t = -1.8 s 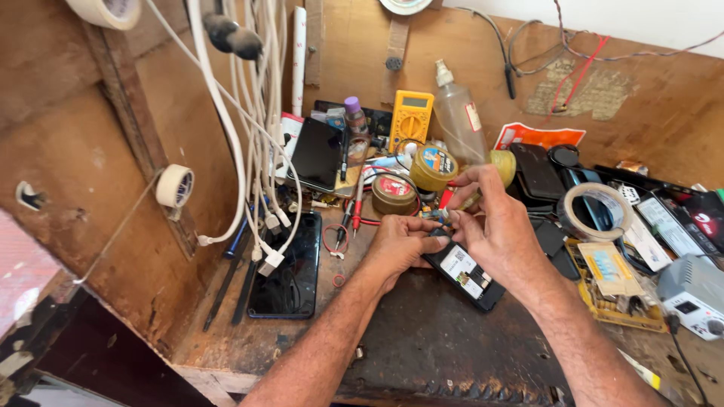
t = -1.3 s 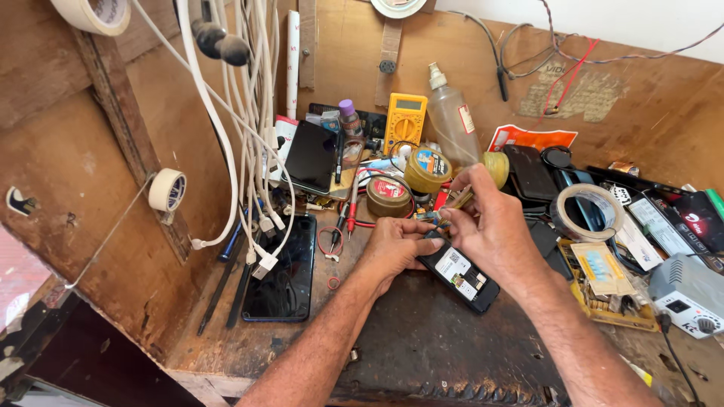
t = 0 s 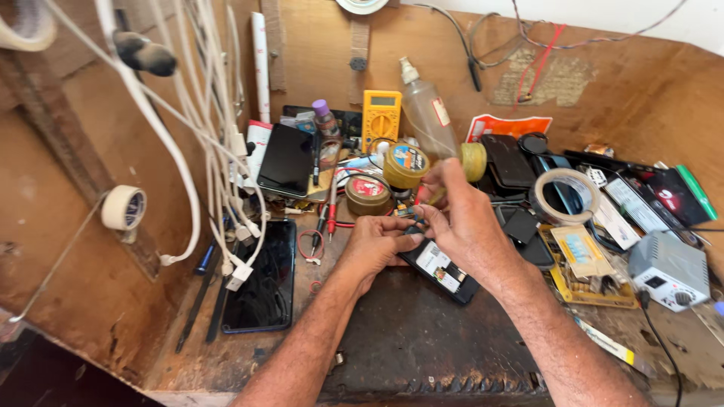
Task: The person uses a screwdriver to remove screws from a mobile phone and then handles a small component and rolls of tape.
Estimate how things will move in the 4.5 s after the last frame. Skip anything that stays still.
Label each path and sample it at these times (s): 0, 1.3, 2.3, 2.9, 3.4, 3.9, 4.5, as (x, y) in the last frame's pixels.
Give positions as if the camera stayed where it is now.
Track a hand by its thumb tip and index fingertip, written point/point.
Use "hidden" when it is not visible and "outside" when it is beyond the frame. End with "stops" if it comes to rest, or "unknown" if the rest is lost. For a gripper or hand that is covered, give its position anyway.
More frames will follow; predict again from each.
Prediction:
black mobile phone with open back and white label: (438, 265) (439, 270) (444, 267) (443, 244) (444, 250) (424, 266) (417, 279)
thin yellow screwdriver with black cap: (434, 199) (438, 202) (511, 195) (485, 225) (486, 235) (485, 243) (513, 250)
left hand: (419, 239)/(421, 227) (424, 241)/(423, 229) (424, 241)/(426, 228) (416, 226)/(414, 218) (432, 251)/(436, 236) (438, 247)/(441, 235) (435, 267)/(444, 249)
right hand: (421, 203)/(428, 177) (430, 205)/(442, 178) (498, 189)/(532, 156) (447, 271)/(477, 224) (459, 276)/(470, 222) (461, 241)/(455, 239) (490, 259)/(500, 255)

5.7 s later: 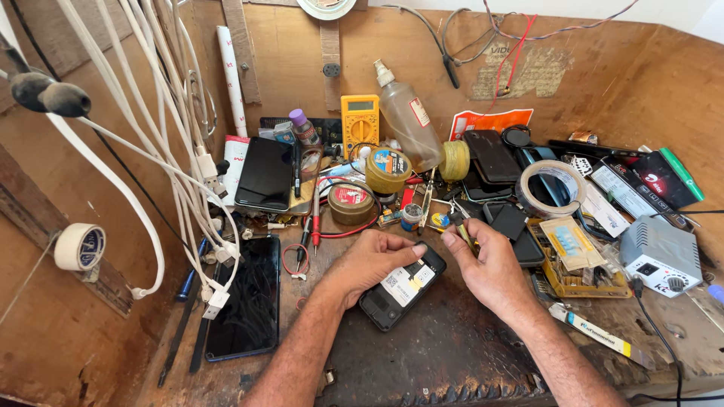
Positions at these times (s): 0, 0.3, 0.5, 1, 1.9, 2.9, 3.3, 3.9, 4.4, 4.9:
thin yellow screwdriver with black cap: (467, 239) (456, 238) (452, 239) (451, 240) (471, 214) (460, 225) (460, 225) (458, 226) (439, 224) (431, 210)
right hand: (447, 237)/(449, 240) (432, 239)/(430, 239) (429, 242)/(425, 243) (429, 243)/(429, 241) (473, 210)/(467, 203) (454, 225)/(479, 194) (454, 225)/(478, 195) (451, 226)/(474, 195) (434, 228)/(446, 202) (417, 216)/(431, 189)

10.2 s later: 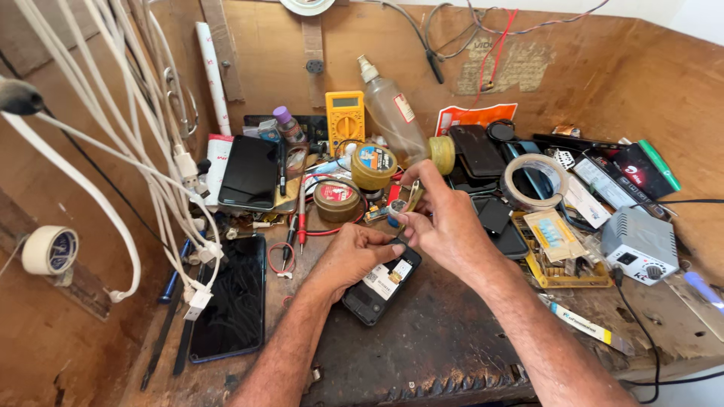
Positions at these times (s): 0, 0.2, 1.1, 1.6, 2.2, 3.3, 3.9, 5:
black mobile phone with open back and white label: (381, 282) (381, 282) (381, 281) (387, 270) (419, 259) (416, 257) (418, 253) (420, 264)
thin yellow screwdriver with black cap: (412, 201) (413, 201) (506, 212) (480, 241) (482, 217) (401, 212) (432, 183) (432, 233)
left hand: (402, 251)/(404, 251) (401, 250)/(401, 250) (403, 251)/(398, 243) (394, 232)/(400, 227) (392, 236)/(399, 225) (394, 243)/(401, 229) (396, 243)/(399, 227) (407, 219)/(385, 193)
right hand: (401, 214)/(405, 186) (396, 213)/(410, 183) (488, 217)/(496, 215) (463, 256)/(473, 247) (464, 216)/(472, 225) (386, 222)/(389, 220) (427, 190)/(417, 192) (428, 211)/(432, 199)

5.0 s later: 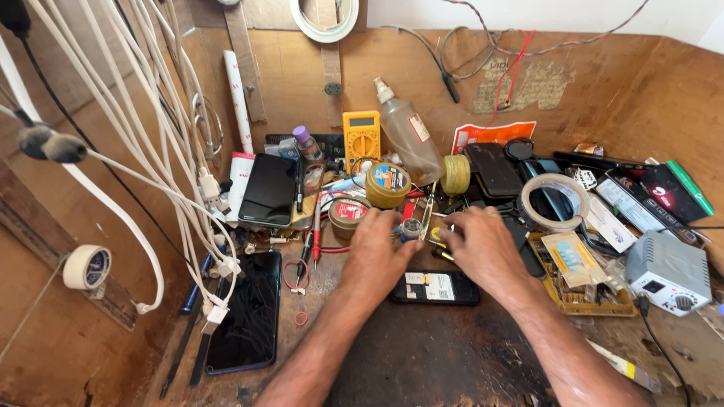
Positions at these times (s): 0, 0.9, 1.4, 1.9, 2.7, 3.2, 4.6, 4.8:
small blue paste jar: (409, 231) (410, 225) (407, 225) (407, 225) (411, 221) (408, 225) (402, 221) (402, 218)
small jar lid with yellow and blue label: (439, 234) (423, 217) (411, 221) (411, 219) (421, 221) (418, 222) (405, 219) (405, 215)
left hand: (421, 243)/(399, 217) (416, 234)/(414, 218) (408, 238)/(412, 214) (400, 239)/(408, 214) (404, 209)/(399, 212) (391, 207)/(398, 223) stops
right hand: (442, 235)/(446, 223) (429, 230)/(424, 208) (414, 228)/(411, 210) (407, 226)/(418, 215) (423, 212)/(423, 226) (417, 236)/(415, 207) (401, 228)/(406, 208) (399, 224)/(409, 209)

